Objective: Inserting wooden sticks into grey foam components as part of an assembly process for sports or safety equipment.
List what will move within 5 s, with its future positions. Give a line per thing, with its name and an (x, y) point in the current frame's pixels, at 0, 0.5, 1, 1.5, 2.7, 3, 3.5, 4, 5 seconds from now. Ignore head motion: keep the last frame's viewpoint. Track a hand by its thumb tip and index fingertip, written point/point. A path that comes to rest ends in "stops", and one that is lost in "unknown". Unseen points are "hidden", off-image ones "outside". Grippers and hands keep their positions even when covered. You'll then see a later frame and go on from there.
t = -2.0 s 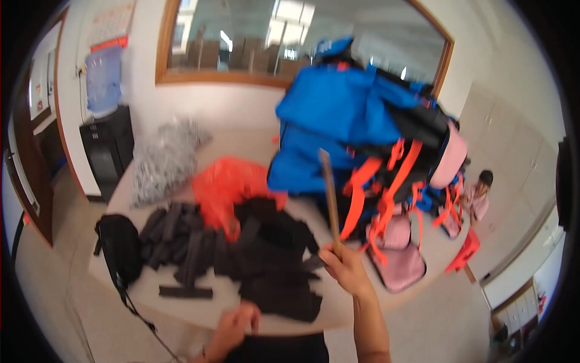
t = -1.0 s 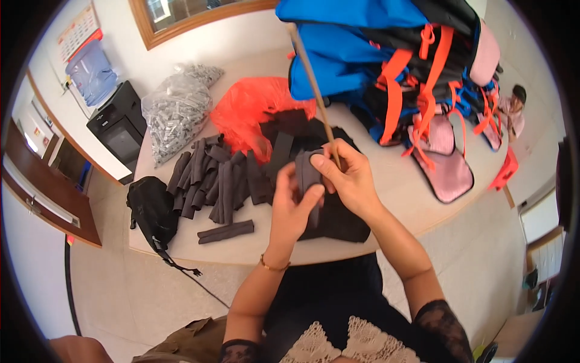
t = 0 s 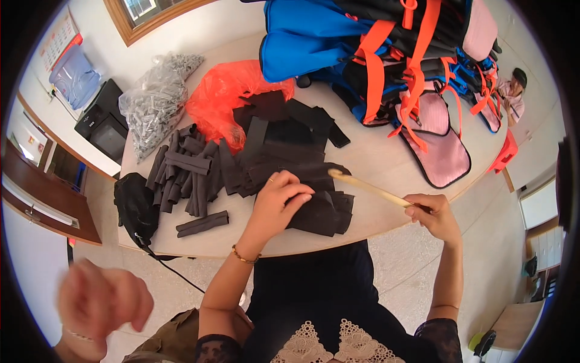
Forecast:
wooden stick with hooked tip: (376, 191) (343, 207) (275, 196) (310, 258) (224, 105) (271, 111) (258, 108) (245, 125) (335, 132)
grey fabric sleeve: (304, 195) (310, 197) (261, 196) (230, 211) (252, 196) (255, 202) (254, 202) (240, 197) (186, 158)
left hand: (306, 197)/(307, 193) (322, 207)/(322, 200) (259, 188)/(282, 181) (178, 176)/(197, 183) (244, 188)/(236, 180) (238, 185)/(240, 181) (243, 187)/(240, 183) (209, 177)/(219, 176) (320, 180)/(319, 174)
right hand: (406, 210)/(405, 203) (366, 217)/(360, 199) (307, 226)/(309, 219) (333, 284)/(338, 280) (243, 168)/(250, 168) (256, 184)/(262, 184) (254, 180)/(256, 174) (249, 186)/(255, 183) (356, 185)/(353, 177)

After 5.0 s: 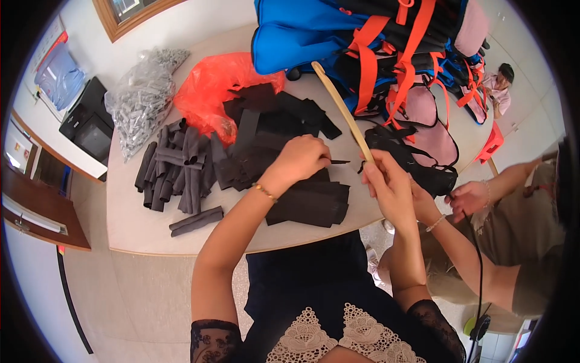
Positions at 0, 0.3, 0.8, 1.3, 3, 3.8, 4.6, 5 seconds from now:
wooden stick with hooked tip: (345, 116) (344, 152) (343, 164) (339, 167) (271, 172) (296, 258) (324, 136) (327, 110)
grey fabric sleeve: (304, 163) (279, 160) (266, 159) (262, 156) (270, 175) (252, 233) (227, 150) (192, 169)
left hand: (325, 165)/(324, 159) (283, 154)/(278, 151) (266, 159)/(264, 147) (262, 161)/(252, 153) (245, 162)/(268, 134) (145, 154)/(170, 152) (193, 135)/(199, 133) (155, 156)/(161, 149)
right hand: (367, 167)/(362, 159) (379, 187)/(379, 176) (379, 189)/(377, 178) (379, 188)/(377, 178) (313, 196)/(308, 193) (337, 254)/(337, 256) (329, 213)/(333, 205) (303, 213)/(306, 200)

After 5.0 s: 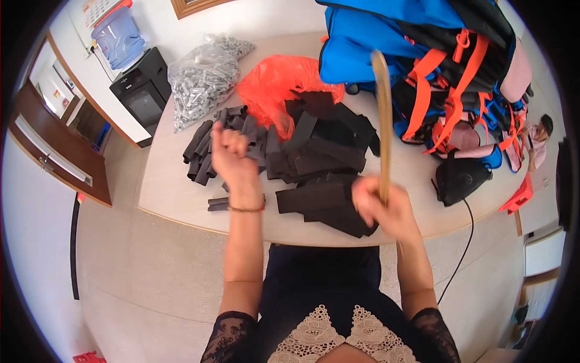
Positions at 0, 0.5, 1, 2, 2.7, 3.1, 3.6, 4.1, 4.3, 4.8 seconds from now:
wooden stick with hooked tip: (385, 127) (362, 120) (363, 111) (225, 64) (361, 177) (320, 179) (300, 180) (322, 214) (325, 213) (313, 234)
grey fabric sleeve: (249, 152) (331, 181) (332, 180) (232, 104) (232, 115) hidden hidden hidden hidden hidden
grey fabric sleeve: hidden hidden hidden hidden (300, 181) (320, 181) (293, 178) (281, 179) (282, 176) (252, 191)
left hand: (216, 131)/(223, 127) (260, 145)/(270, 137) (326, 171)/(324, 167) (290, 193)/(289, 194) (294, 189)/(295, 181) (321, 193)/(303, 167) (291, 174)/(312, 172) (263, 154)/(280, 166) (261, 150)/(280, 160) (215, 149)/(231, 155)
right hand: (346, 212)/(351, 201) (357, 197)/(357, 196) (352, 169)/(356, 173) (239, 91)/(252, 94) (416, 182)/(411, 172) (353, 194)/(345, 181) (341, 214)/(341, 202) (351, 244)/(353, 237) (355, 244)/(355, 238) (349, 252)/(352, 250)

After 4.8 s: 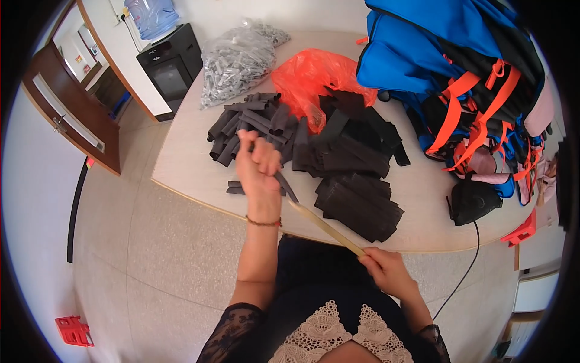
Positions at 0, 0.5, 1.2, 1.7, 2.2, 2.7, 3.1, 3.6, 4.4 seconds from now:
wooden stick with hooked tip: (330, 231) (339, 178) (404, 122) (389, 110) (371, 46) (398, 126) (403, 184) (382, 190) (332, 172)
grey fabric sleeve: (279, 179) (326, 206) (351, 185) (345, 187) (303, 119) (277, 100) stops
grey fabric sleeve: hidden hidden hidden hidden hidden (354, 210) (339, 184) (339, 177) (323, 170)
left hand: (247, 131)/(263, 139) (270, 129)/(285, 136) (346, 169)/(348, 167) (339, 162)/(347, 166) (284, 151)/(289, 156) (351, 233)/(360, 224) (331, 189)/(334, 181) (344, 184)/(347, 174) (326, 167)/(345, 169)
right hand: (362, 254)/(366, 252) (341, 237)/(344, 232) (368, 178)/(369, 179) (364, 164)/(364, 164) (347, 87)/(350, 72) (419, 166)/(413, 163) (442, 207)/(440, 197) (420, 205)/(417, 191) (355, 219)/(358, 208)

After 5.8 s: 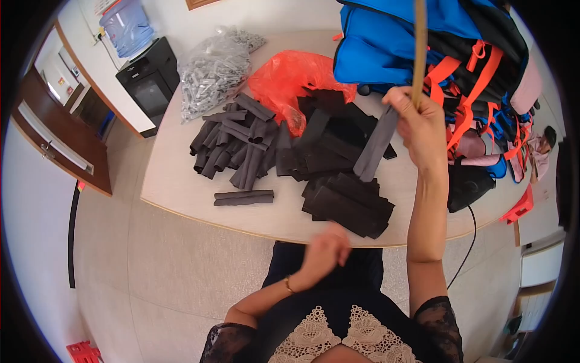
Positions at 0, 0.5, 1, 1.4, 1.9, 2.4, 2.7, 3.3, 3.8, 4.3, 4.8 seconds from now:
wooden stick with hooked tip: (420, 41) (379, 101) (341, 119) (332, 127) (391, 50) (385, 117) (396, 159) (341, 185) (313, 176) (326, 212) (315, 168)
grey fabric sleeve: (377, 143) (334, 186) (329, 187) (327, 195) (319, 182) (242, 100) stops
grey fabric sleeve: hidden hidden hidden hidden hidden (341, 208) (340, 202) (346, 185) (308, 178) (287, 175) (321, 193)
left hand: (344, 225)/(347, 235) (321, 172)/(322, 166) (307, 158)/(314, 167) (261, 140)/(276, 143) (304, 194)/(301, 195) (347, 235)/(357, 224) (342, 218)/(345, 207) (352, 202)/(353, 184) (321, 181)/(339, 182) (275, 154)/(294, 159) (271, 154)/(287, 160)
right hand: (391, 92)/(383, 104) (343, 169)/(346, 168) (339, 177)/(340, 178) (335, 183)/(336, 184) (346, 98)/(347, 100) (411, 155)/(403, 154) (427, 190)/(426, 183) (385, 197)/(381, 185) (348, 213)/(347, 205) (350, 243)/(354, 242) (335, 214)/(344, 193)

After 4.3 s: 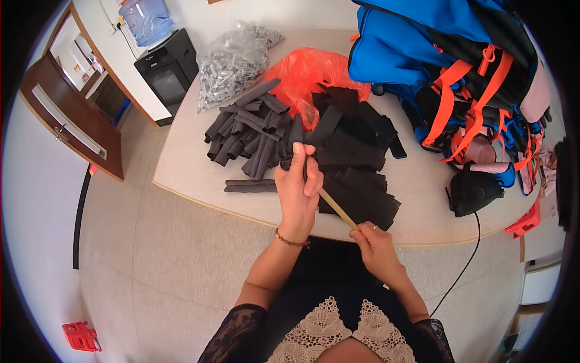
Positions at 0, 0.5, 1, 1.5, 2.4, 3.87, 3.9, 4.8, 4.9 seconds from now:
wooden stick with hooked tip: (333, 205) (325, 160) (329, 124) (367, 117) (410, 94) (358, 118) (365, 123) (350, 182) (336, 165)
grey fabric sleeve: (297, 165) (329, 185) (345, 197) (344, 186) (361, 164) (264, 97) stops
grey fabric sleeve: hidden hidden hidden hidden hidden (352, 199) (352, 199) (355, 180) (357, 179)
left hand: (287, 143)/(304, 149) (283, 144)/(298, 150) (347, 179)/(345, 164) (348, 172)/(344, 175) (344, 208)/(341, 221) (341, 188)/(343, 166) (347, 199)/(351, 181) (359, 190)/(365, 181) (359, 196)/(361, 182)
right hand: (355, 238)/(359, 237) (341, 206)/(351, 186) (358, 186)/(360, 186) (362, 176)/(365, 180) (383, 128)/(384, 127) (392, 153)/(392, 146) (396, 160)/(397, 153) (396, 198)/(389, 183) (380, 198)/(372, 182)

